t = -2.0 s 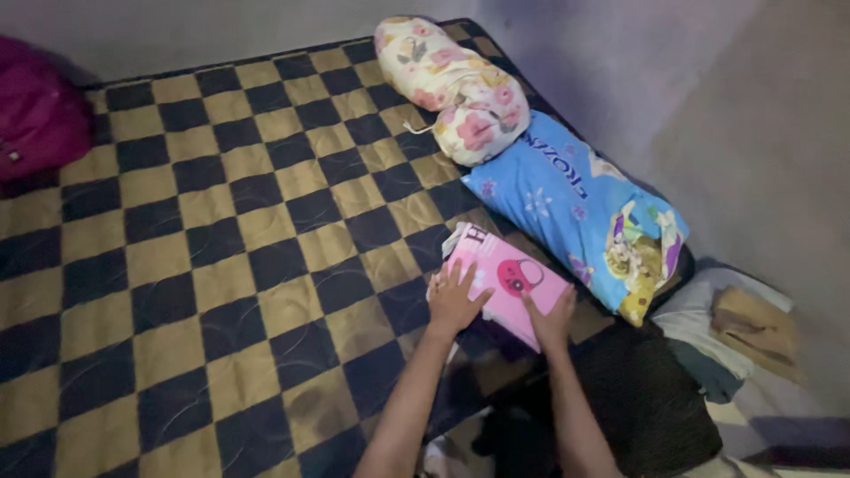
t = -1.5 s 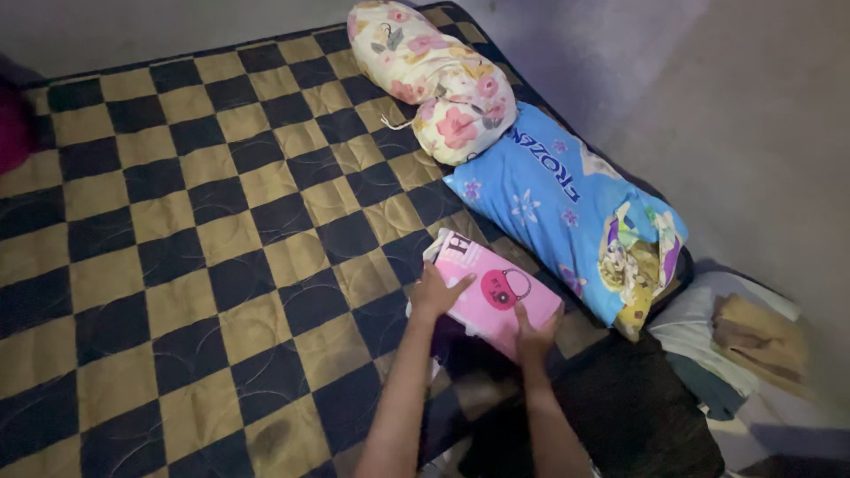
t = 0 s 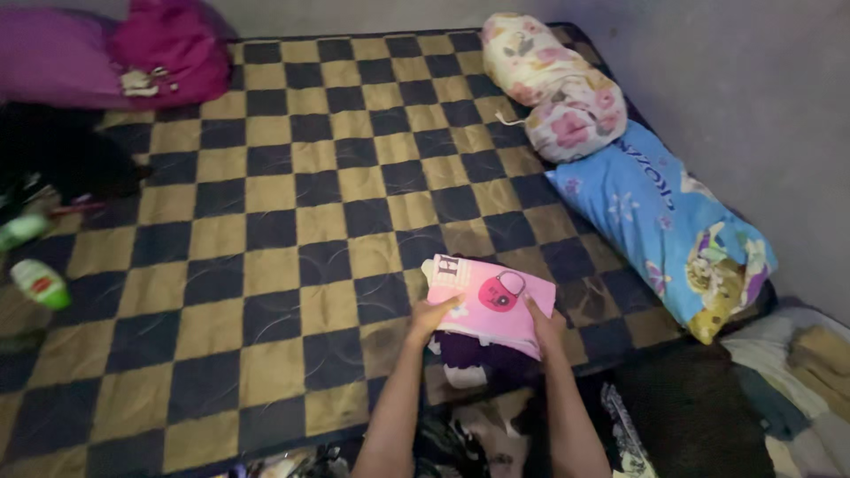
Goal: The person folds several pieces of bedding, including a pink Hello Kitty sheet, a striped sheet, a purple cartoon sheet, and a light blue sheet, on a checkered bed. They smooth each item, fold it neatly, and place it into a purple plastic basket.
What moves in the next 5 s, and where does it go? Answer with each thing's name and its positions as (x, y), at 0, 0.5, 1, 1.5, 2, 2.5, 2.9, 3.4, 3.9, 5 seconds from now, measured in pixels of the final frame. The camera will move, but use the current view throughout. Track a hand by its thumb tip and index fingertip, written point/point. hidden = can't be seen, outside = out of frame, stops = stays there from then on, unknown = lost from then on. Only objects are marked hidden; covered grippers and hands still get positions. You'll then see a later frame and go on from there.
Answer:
stack of folded bedding with pink handbag-print sheet on top: (487, 309) (392, 333) (343, 344) (343, 340) (347, 352) (343, 355) (337, 352) (337, 352) (347, 346) outside
left hand: (460, 298)/(457, 297) (354, 334)/(350, 336) (299, 349)/(238, 346) (334, 320)/(324, 298) (331, 324)/(300, 306) (310, 371)/(262, 342) (302, 390)/(251, 381) (331, 362)/(288, 340) (313, 347)/(253, 348) outside
right hand: (527, 295)/(530, 296) (434, 307)/(428, 306) (389, 312)/(413, 292) (340, 325)/(334, 302) (349, 322)/(362, 296) (374, 347)/(410, 305) (377, 364)/(412, 334) (353, 362)/(374, 322) (382, 336)/(405, 316) (193, 437)/(199, 423)

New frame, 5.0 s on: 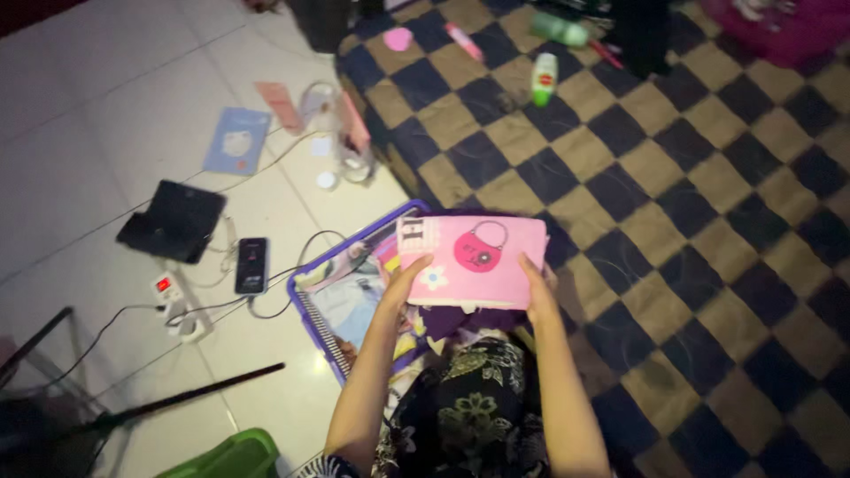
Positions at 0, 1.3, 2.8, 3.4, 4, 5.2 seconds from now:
stack of folded bedding with pink handbag-print sheet on top: (471, 264) (391, 276) stops
left hand: (429, 259)/(428, 250) (365, 265)/(354, 243) (363, 302)/(321, 288) (393, 306)/(376, 282) (388, 320)/(371, 285) (377, 255)/(338, 210)
right hand: (522, 256)/(522, 251) (376, 269)/(366, 249) (410, 294)/(425, 251) (391, 305)/(385, 278) (399, 300)/(395, 262) (414, 265)/(428, 212)

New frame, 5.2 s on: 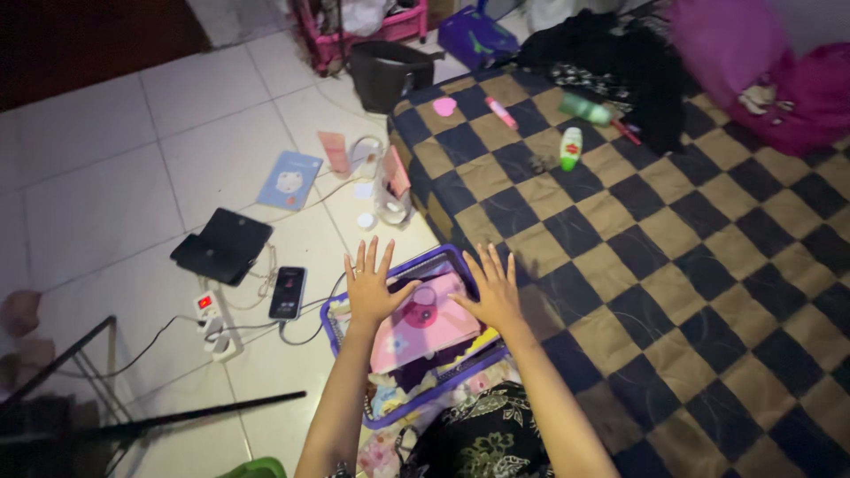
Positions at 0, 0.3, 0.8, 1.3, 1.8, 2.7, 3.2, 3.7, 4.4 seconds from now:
left hand: (419, 284)/(390, 241) (457, 274)/(433, 225) (622, 303)/(622, 248) (767, 422)/(784, 367) (776, 437)/(793, 381) (724, 408)/(731, 352) (708, 403)/(713, 348) (708, 398)/(712, 345) (714, 404)/(717, 349)
right hand: (450, 297)/(467, 251) (487, 295)/(511, 249) (656, 338)/(713, 317) (786, 466)/outside outside (741, 439)/(799, 434) (727, 440)/(780, 435) outside outside

